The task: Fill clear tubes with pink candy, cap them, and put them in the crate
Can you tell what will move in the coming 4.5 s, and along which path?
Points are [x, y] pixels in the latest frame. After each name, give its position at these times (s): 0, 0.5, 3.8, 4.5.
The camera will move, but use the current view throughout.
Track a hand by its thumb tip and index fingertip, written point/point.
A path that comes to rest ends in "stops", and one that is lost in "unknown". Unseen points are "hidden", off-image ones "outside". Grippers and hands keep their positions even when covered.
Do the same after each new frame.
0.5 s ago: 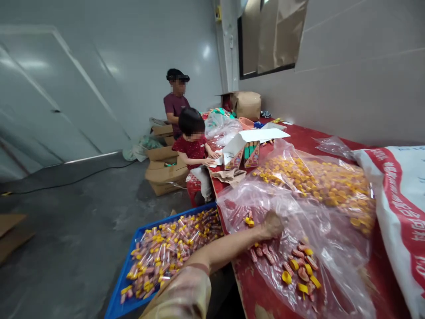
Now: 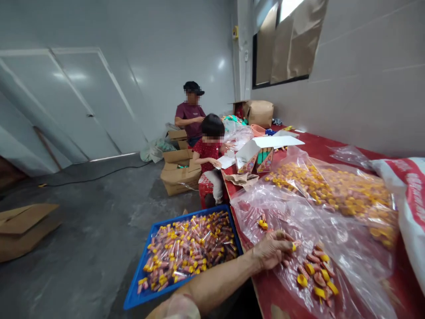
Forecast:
left hand: [295, 245]/[291, 239] outside [312, 251]/[308, 245] outside

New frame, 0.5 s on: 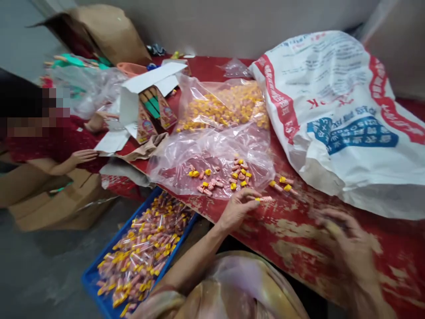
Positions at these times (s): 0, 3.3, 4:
left hand: [261, 203]/[259, 198] [226, 171]/[224, 168] [280, 213]/[284, 204]
right hand: [324, 220]/[321, 212] [345, 210]/[347, 198] [284, 219]/[283, 208]

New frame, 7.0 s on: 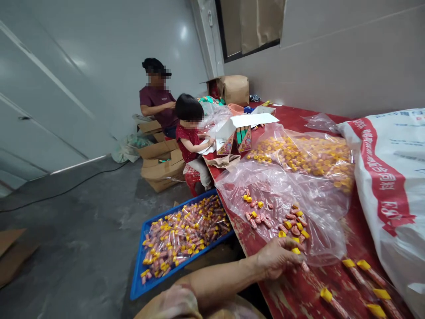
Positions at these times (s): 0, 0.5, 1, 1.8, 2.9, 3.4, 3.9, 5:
clear candy tube with yellow cap: [334, 304] [334, 304] [334, 304] [336, 300] outside stops
clear candy tube with yellow cap: hidden hidden outside outside [330, 284] stops
left hand: [309, 263]/[306, 253] [308, 288]/[308, 277] [328, 284]/[323, 271] [332, 313]/[352, 315] unknown

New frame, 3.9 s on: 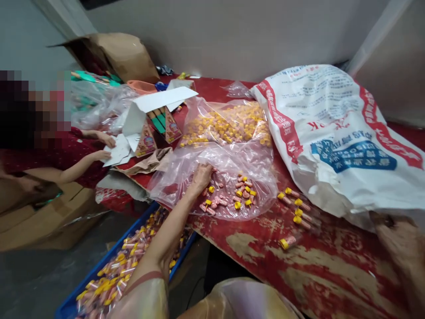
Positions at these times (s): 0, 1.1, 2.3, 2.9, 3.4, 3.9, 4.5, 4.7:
clear candy tube with yellow cap: [301, 222] [301, 222] [301, 222] [301, 222] [301, 222] [301, 222] [297, 221] [318, 238]
clear candy tube with yellow cap: [288, 243] [288, 243] [331, 268] [315, 267] [308, 241] [273, 239] [265, 252] [262, 244]
clear candy tube with yellow cap: hidden [302, 232] [290, 234] [288, 239] [287, 243] [283, 252] [278, 254] [279, 249]
left hand: [210, 170]/[212, 171] [295, 237]/[297, 218] [291, 230]/[284, 216] [297, 254]/[306, 248] [287, 240]/[288, 226] [280, 230]/[282, 229] [278, 235]/[282, 233] [277, 234]/[279, 231]
right hand: [378, 215]/[382, 217] [303, 237]/[299, 228] [333, 266]/[338, 271] [320, 268]/[320, 270] [314, 250]/[309, 239] [308, 227]/[310, 214] [306, 229]/[308, 220] [331, 238]/[328, 235]

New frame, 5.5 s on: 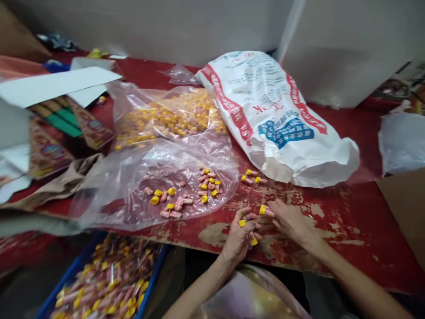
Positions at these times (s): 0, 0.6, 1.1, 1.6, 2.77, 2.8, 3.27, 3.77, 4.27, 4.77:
clear candy tube with yellow cap: [247, 180] [247, 180] [247, 180] [247, 180] [234, 189] [234, 189] [265, 206] [265, 206] [220, 235] [213, 233]
clear candy tube with yellow cap: [261, 180] [261, 180] [261, 180] [261, 180] [235, 183] [235, 183] [262, 200] [262, 199] [226, 225] [217, 224]
clear candy tube with yellow cap: [267, 211] [210, 234] hidden hidden hidden hidden hidden hidden hidden hidden
clear candy tube with yellow cap: [244, 223] [209, 242] hidden hidden hidden hidden hidden hidden hidden hidden
clear candy tube with yellow cap: [253, 238] [222, 265] hidden hidden hidden hidden hidden hidden hidden hidden
left hand: [255, 223]/[248, 211] [220, 244]/[219, 222] [99, 289]/[87, 288] unknown
right hand: [273, 215]/[268, 209] [224, 255]/[217, 227] unknown

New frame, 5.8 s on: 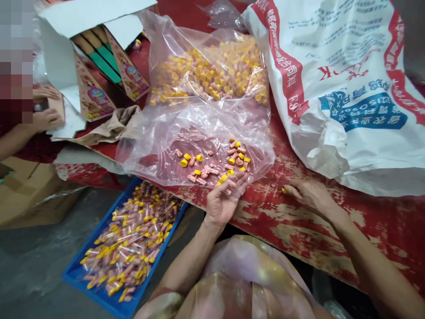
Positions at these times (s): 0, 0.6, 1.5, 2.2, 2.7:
clear candy tube with yellow cap: [222, 184] [208, 191] [208, 192] hidden hidden
clear candy tube with yellow cap: [286, 191] [256, 174] [224, 177] hidden hidden
clear candy tube with yellow cap: [227, 180] [216, 184] [213, 184] hidden hidden
left hand: [231, 181]/[235, 181] [220, 186]/[225, 183] [221, 185]/[221, 179] unknown
right hand: [285, 188]/[290, 192] [261, 179]/[259, 175] [226, 192]/[222, 177] unknown

